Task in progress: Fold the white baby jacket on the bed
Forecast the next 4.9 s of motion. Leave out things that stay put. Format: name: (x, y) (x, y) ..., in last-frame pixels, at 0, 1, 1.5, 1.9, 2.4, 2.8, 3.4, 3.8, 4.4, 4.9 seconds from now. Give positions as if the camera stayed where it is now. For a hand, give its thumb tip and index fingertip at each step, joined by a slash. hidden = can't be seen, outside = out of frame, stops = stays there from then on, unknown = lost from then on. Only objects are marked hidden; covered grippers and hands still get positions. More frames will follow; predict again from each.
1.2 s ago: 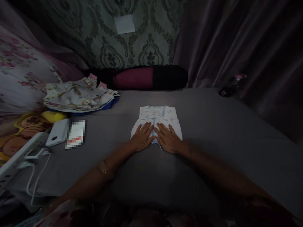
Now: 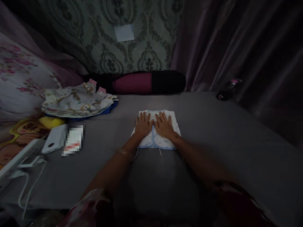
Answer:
white baby jacket with blue trim: (156, 129) (156, 129) (156, 129) (156, 129) (156, 129) (157, 122) (157, 117) stops
left hand: (152, 121)/(149, 114) (144, 119)/(138, 114) (137, 131)/(133, 125) (137, 147)/(139, 137) (132, 141)/(139, 137) (137, 127)/(142, 125) (139, 117)/(142, 113) (140, 115)/(141, 115) (139, 110)/(138, 114) (139, 110)/(139, 109)
right hand: (155, 122)/(155, 115) (167, 117)/(168, 113) (177, 126)/(178, 122) (178, 143)/(174, 140) (184, 142)/(174, 137) (176, 131)/(167, 124) (173, 117)/(168, 111) (173, 114)/(169, 111) (175, 112)/(174, 112) (173, 112)/(171, 109)

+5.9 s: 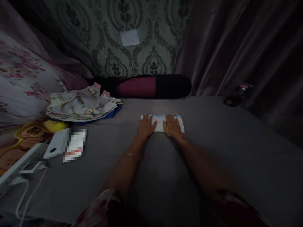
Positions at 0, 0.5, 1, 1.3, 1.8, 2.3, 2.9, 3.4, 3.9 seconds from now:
left hand: (156, 122)/(151, 116) (150, 121)/(145, 116) (152, 122)/(149, 117) (153, 121)/(149, 116) (157, 123)/(154, 118) (159, 122)/(159, 118) (146, 115)/(148, 112) (141, 119)/(144, 117) (138, 118)/(141, 116)
right hand: (164, 122)/(166, 116) (167, 121)/(169, 116) (171, 122)/(174, 116) (171, 121)/(174, 115) (165, 123)/(167, 117) (162, 122)/(163, 117) (159, 121)/(159, 115) (153, 123)/(156, 117) (146, 121)/(150, 116)

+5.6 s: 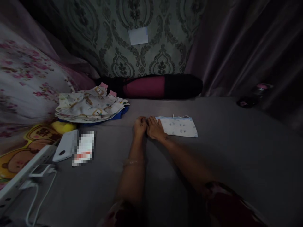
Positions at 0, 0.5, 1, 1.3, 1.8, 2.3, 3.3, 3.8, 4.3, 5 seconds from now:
white baby jacket with blue trim: (173, 126) (173, 126) (173, 126) (173, 126) (173, 126) (173, 126) (173, 126) (172, 126) (173, 126) (177, 116)
left hand: (143, 119)/(146, 118) (149, 120)/(152, 119) (155, 121)/(157, 118) (163, 125)/(165, 123) (168, 125)/(168, 120) (171, 127)/(169, 121) (161, 123)/(158, 118) (155, 120)/(157, 118) (156, 120)/(156, 118) (156, 112)/(157, 111)
right hand: (147, 125)/(148, 119) (158, 126)/(158, 120) (164, 123)/(164, 117) (169, 126)/(169, 120) (174, 124)/(175, 117) (176, 125)/(177, 119) (184, 123)/(188, 118) (187, 121)/(185, 119) unknown

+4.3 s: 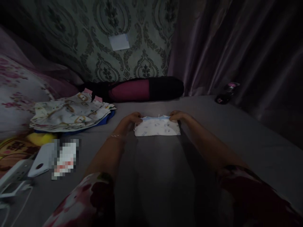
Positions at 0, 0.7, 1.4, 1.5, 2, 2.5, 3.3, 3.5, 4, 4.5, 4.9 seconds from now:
white baby jacket with blue trim: (158, 126) (158, 117) (158, 133) stops
left hand: (142, 121)/(142, 120) (140, 114)/(141, 113) (138, 138)/(143, 137) (136, 143)/(142, 139) (155, 131)/(155, 124) (155, 132)/(156, 125) (153, 131)/(151, 125) (150, 130)/(147, 125) (146, 130)/(144, 124) (141, 128)/(140, 123) (145, 130)/(146, 126)

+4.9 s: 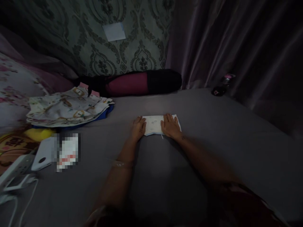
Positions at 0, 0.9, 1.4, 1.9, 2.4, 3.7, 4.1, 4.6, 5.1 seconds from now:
left hand: (145, 123)/(146, 119) (149, 124)/(150, 120) (135, 119)/(137, 116) (132, 120)/(135, 117) (131, 120)/(133, 117) (150, 122)/(150, 116) (152, 123)/(150, 118) (154, 124)/(154, 118) (155, 123)/(154, 117)
right hand: (162, 121)/(165, 116) (157, 123)/(158, 116) (149, 123)/(151, 116) (143, 122)/(145, 116) (141, 124)/(144, 117) (156, 120)/(157, 115) (156, 122)/(157, 115) (156, 123)/(156, 116) (160, 121)/(161, 114)

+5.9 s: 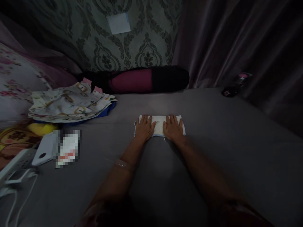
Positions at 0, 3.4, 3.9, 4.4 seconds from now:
white baby jacket with blue trim: (160, 125) (251, 121) (261, 125) (256, 126)
left hand: (155, 123)/(152, 116) (231, 117)/(225, 119) (245, 120)/(238, 123) (240, 123)/(233, 124)
right hand: (165, 122)/(167, 116) (274, 117)/(267, 118) (291, 119)/(284, 120) (291, 121)/(288, 121)

